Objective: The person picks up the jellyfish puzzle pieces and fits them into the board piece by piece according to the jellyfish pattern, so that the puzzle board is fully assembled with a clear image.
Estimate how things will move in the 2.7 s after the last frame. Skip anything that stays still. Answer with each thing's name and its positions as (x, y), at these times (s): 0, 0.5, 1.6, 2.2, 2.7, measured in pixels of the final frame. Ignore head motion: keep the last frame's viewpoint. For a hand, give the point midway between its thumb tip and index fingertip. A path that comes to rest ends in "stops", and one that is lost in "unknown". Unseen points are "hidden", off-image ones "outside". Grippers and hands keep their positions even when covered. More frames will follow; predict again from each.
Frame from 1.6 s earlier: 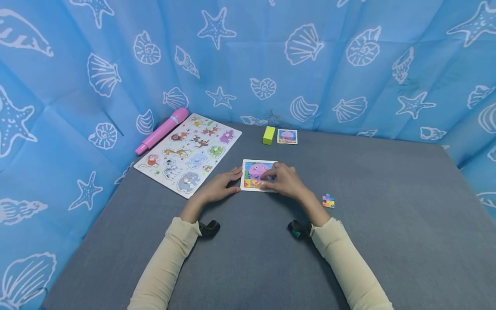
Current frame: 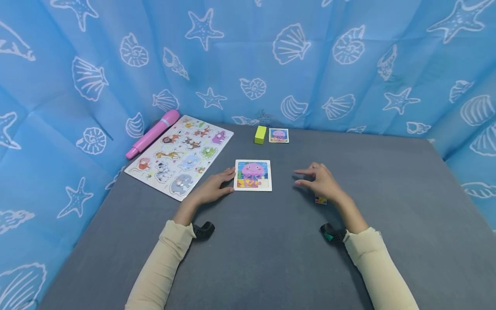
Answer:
blue, purple and yellow jigsaw piece: (321, 199) (321, 197) (313, 192) (277, 182) hidden
right hand: (300, 178) (328, 192) (320, 195) (284, 185) unknown

